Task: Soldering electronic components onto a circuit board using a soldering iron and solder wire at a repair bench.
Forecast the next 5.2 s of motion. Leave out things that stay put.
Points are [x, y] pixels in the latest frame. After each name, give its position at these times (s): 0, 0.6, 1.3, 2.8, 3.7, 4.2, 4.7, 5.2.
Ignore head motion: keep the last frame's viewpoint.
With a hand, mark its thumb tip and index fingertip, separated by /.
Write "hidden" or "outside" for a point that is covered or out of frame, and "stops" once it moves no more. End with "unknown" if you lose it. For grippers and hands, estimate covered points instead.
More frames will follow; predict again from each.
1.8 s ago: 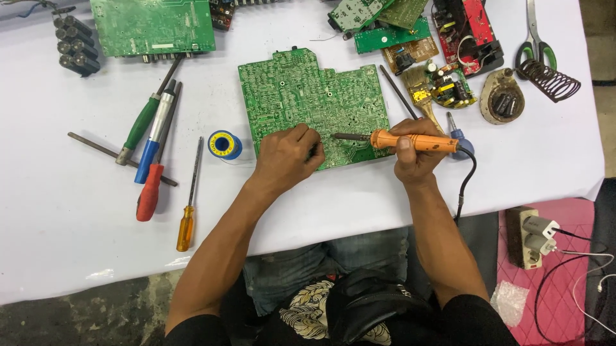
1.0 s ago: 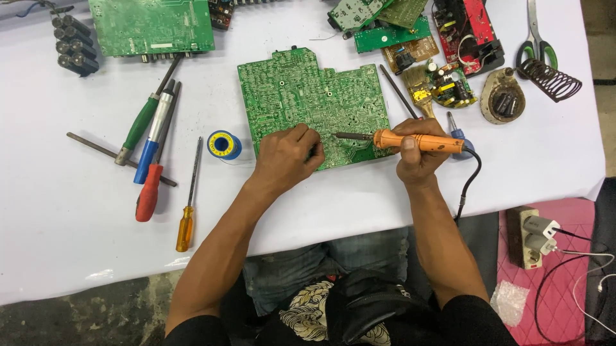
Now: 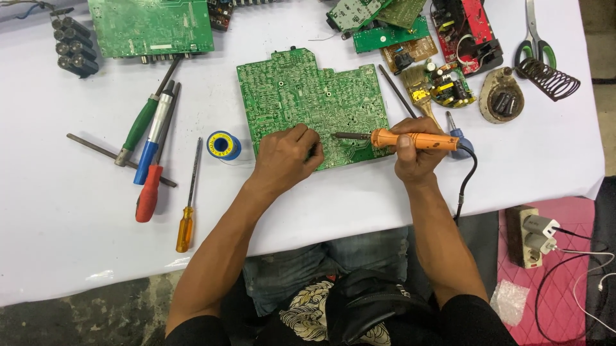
orange-handled soldering iron: [395, 139] [393, 139] [395, 139] [393, 139] [408, 104] [403, 68] [335, 83] [327, 99]
thin solder wire: [325, 136] [325, 136] [325, 135] [325, 135] [322, 133] [312, 108] [313, 111] [312, 114]
left hand: [317, 143]/[313, 145] [317, 144]/[313, 145] [318, 144]/[313, 146] [318, 144]/[313, 146] [317, 137]/[315, 137] [304, 110]/[304, 107] [306, 113]/[306, 113] [306, 114]/[307, 113]
right hand: [405, 133]/[397, 132] [401, 134]/[395, 133] [403, 131]/[398, 130] [400, 133]/[396, 133] [430, 117]/[418, 96] [432, 62]/[404, 58] [329, 101]/[323, 94] [319, 112]/[318, 110]

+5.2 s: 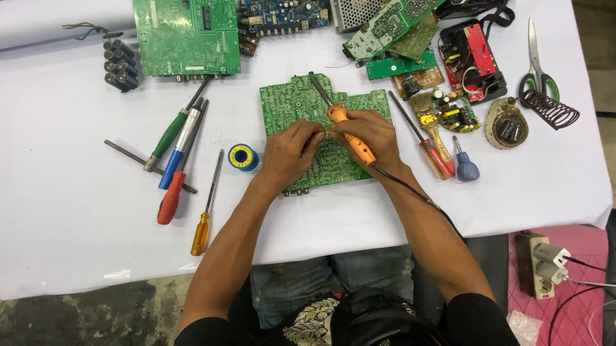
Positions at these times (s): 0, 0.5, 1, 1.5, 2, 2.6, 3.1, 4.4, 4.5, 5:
orange-handled soldering iron: [342, 119] [339, 120] [345, 114] [388, 95] [380, 116] [387, 139] [385, 140] [384, 146] stops
right hand: [333, 131]/[333, 129] [332, 131]/[330, 130] [332, 121]/[337, 120] [369, 107]/[374, 104] [375, 119]/[377, 110] [379, 141]/[382, 134] [376, 141]/[378, 133] [378, 146]/[380, 141] [377, 145]/[380, 140] [382, 148]/[384, 144]

